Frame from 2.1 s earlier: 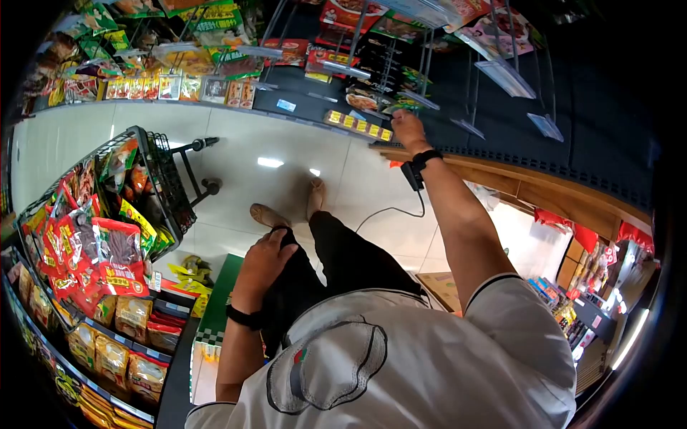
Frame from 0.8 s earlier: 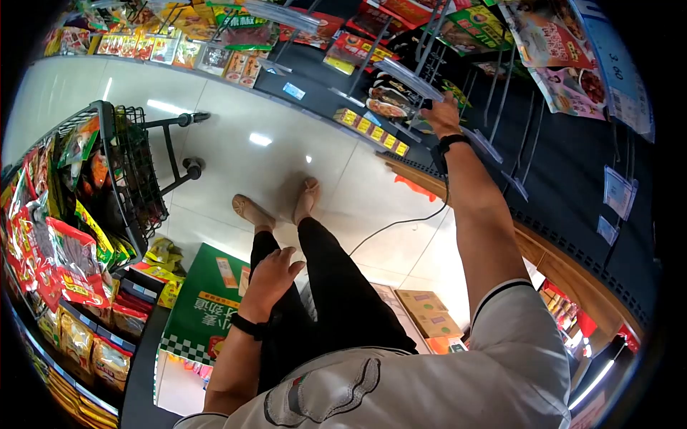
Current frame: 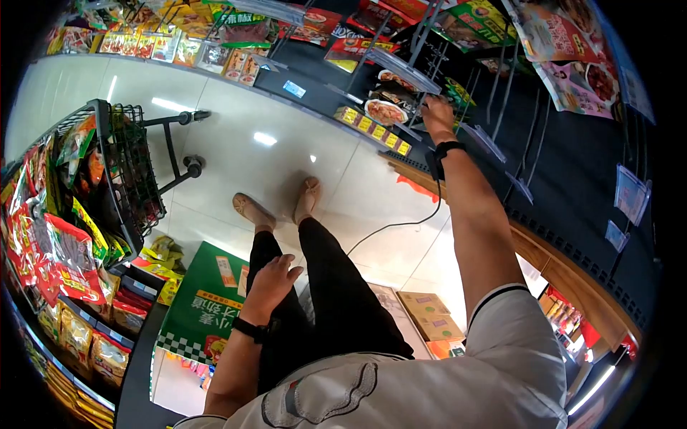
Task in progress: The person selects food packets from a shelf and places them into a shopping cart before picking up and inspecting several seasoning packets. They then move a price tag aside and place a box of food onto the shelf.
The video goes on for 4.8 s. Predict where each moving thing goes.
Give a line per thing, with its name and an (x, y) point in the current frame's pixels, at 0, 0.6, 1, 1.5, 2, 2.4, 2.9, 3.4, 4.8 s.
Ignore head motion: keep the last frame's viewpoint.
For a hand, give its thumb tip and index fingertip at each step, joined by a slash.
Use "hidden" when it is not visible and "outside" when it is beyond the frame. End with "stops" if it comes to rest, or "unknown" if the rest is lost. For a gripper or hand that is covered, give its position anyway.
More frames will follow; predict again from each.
bunch of black seasoning packets: (390, 106) (384, 135) (388, 150) (383, 160) (262, 235) (169, 282) (77, 234) (45, 209) (61, 175)
left hand: (296, 269)/(290, 262) (288, 272)/(281, 263) (282, 270)/(275, 262) (279, 270)/(273, 263) (272, 282)/(253, 245) (175, 306)/(170, 288) (36, 334)/(35, 313) (14, 255)/(22, 242) (33, 201)/(28, 196)
right hand: (421, 106)/(424, 102) (416, 134)/(416, 128) (414, 152)/(416, 146) (409, 174)/(406, 173) (307, 250)/(305, 251) (166, 316)/(156, 309) (131, 181)/(150, 173) (59, 201)/(77, 191) (71, 175)/(91, 143)

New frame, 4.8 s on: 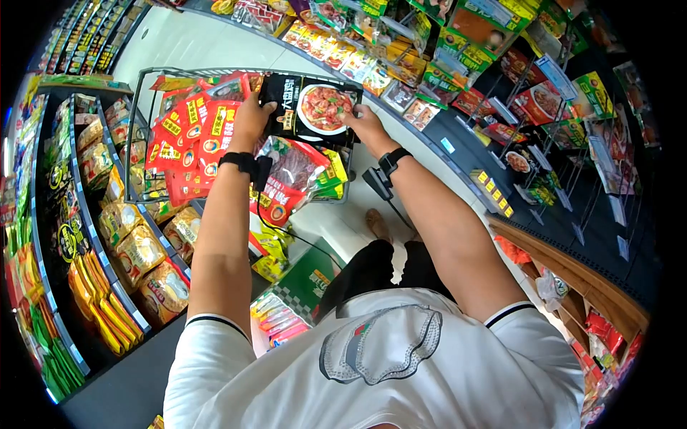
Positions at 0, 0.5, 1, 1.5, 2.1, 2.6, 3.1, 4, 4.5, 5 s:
wire shopping cart full of packets: (247, 139) (247, 139) (247, 139) (247, 139) (247, 139) (244, 141) (227, 137) (222, 172) (217, 175) (222, 154)
left hand: (274, 103)/(259, 97) (278, 87)/(267, 73) (294, 73)/(281, 77) (292, 64)/(280, 66) (247, 107)/(236, 97) (257, 206)/(262, 208) (208, 161)/(210, 166) (308, 246)/(304, 241) (281, 239)/(281, 236) (223, 213)/(233, 212)
right hand: (339, 114)/(354, 107) (342, 103)/(355, 95) (344, 98)/(343, 101) (341, 78)/(344, 90) (379, 107)/(376, 114) (336, 162)/(335, 162) (304, 169)/(305, 169) (369, 197)/(371, 199) (346, 176)/(349, 174) (349, 154)/(351, 158)

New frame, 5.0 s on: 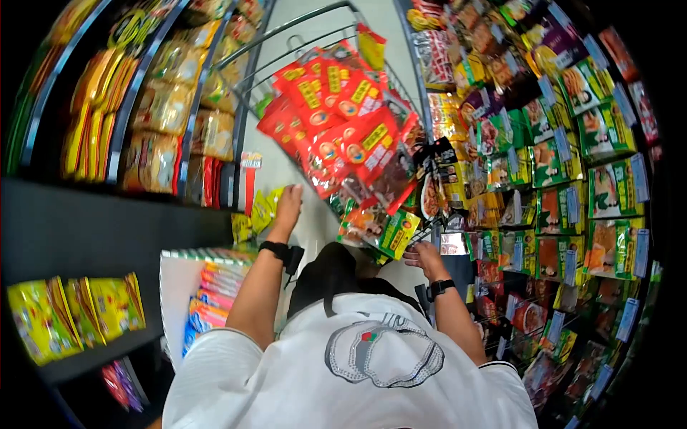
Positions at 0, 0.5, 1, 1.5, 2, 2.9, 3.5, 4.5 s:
wire shopping cart full of packets: (338, 139) (364, 131) (369, 133) (372, 141) (366, 144) (354, 165) (355, 160) (365, 176)
left hand: (299, 185)/(300, 189) (299, 160)/(300, 167) (291, 160)/(289, 159) (286, 165)/(281, 163) (279, 167)/(275, 163) (289, 135)/(290, 147) (291, 190)/(293, 195) (393, 327)/(384, 330)
right hand: (415, 243)/(412, 245) (411, 244)/(410, 243) (400, 246)/(397, 253) (390, 241)/(386, 251) (390, 241)/(384, 248) (388, 233)/(384, 238) (398, 296)/(394, 297) (480, 354)/(488, 355)

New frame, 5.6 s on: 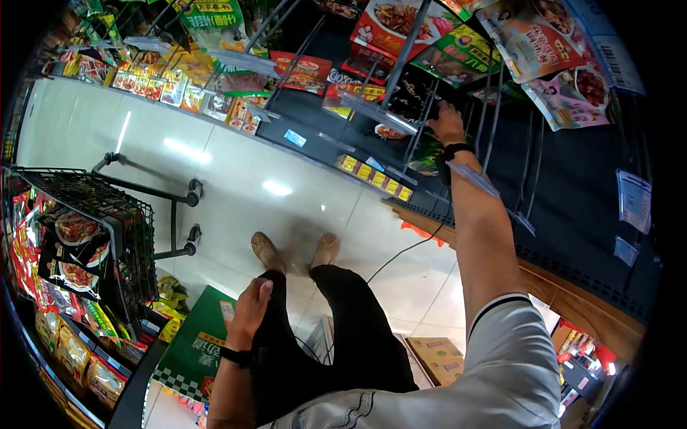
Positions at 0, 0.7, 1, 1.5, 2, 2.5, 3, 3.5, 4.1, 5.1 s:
bunch of black seasoning packets: (399, 116) (397, 148) (395, 164) (392, 186) (390, 195) (371, 190) (285, 264) (144, 309) (64, 328) (60, 282)
left hand: (268, 283)/(267, 286) (261, 299)/(262, 301) (270, 298)/(267, 300) (357, 201)/(356, 175) (385, 199)/(379, 177) (376, 210)/(374, 211) (276, 302)/(275, 302) (111, 423)/(119, 414) unknown
right hand: (430, 121)/(438, 102) (429, 142)/(428, 136) (424, 160)/(425, 153) (424, 175)/(417, 169) (421, 187)/(416, 180) (422, 182)/(415, 173) (380, 240)/(376, 235) (167, 288)/(178, 276) (67, 330)/(75, 332) (63, 266)/(72, 273)

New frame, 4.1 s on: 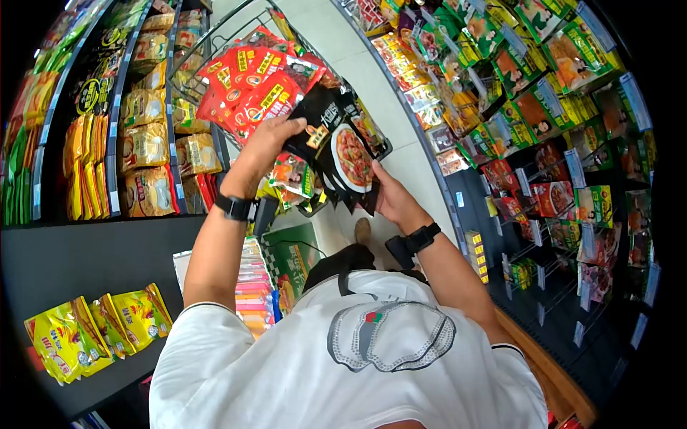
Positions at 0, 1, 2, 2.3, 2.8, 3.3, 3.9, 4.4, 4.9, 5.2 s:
bunch of black seasoning packets: (335, 148) (310, 116) stops
bunch of green and yellow sesame packets: (521, 273) (521, 273) (521, 273) (521, 273) (521, 273) (521, 273) (517, 269) (515, 271) (510, 275) (505, 274)
left hand: (302, 122)/(309, 128) (289, 74)/(286, 79) (275, 117)/(265, 105) (386, 177)/(386, 169) (442, 257)/(442, 245) (449, 274)/(447, 264) (441, 270)/(436, 263) (440, 271)/(436, 263) (431, 272)/(427, 265) (430, 271)/(427, 263)
right hand: (374, 161)/(352, 164) (354, 122)/(344, 131) (386, 165)/(377, 176) (454, 247)/(447, 248) (499, 292)/(496, 293) (517, 279)/(522, 277) (522, 270)/(528, 268) (530, 273)/(533, 273) (521, 271)/(520, 275) (514, 273)/(518, 274)

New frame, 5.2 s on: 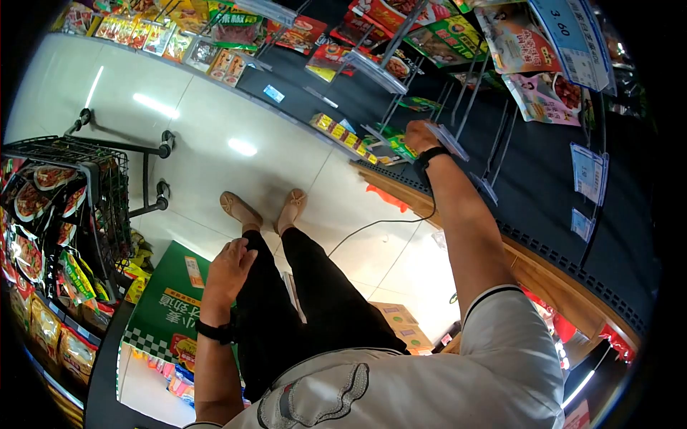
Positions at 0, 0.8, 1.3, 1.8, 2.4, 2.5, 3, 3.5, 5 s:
bunch of green and yellow sesame packets: (392, 145) (374, 161) (372, 173) (296, 282) (183, 373) (129, 351) (57, 296) (95, 272) (393, 320)
left hand: (254, 253)/(245, 243) (253, 248)/(245, 238) (253, 255)/(244, 247) (279, 310)/(254, 249) (90, 365)/(110, 327) (48, 363)/(65, 333) (18, 283)/(38, 285) (48, 246)/(70, 251) (439, 280)/(412, 272)
right hand: (406, 135)/(413, 132) (386, 153)/(394, 148) (387, 168)/(385, 165) (329, 268)/(329, 253) (189, 373)/(123, 338) (165, 238)/(95, 252) (90, 360)/(74, 285) (120, 338)/(109, 275) (407, 340)/(398, 327)

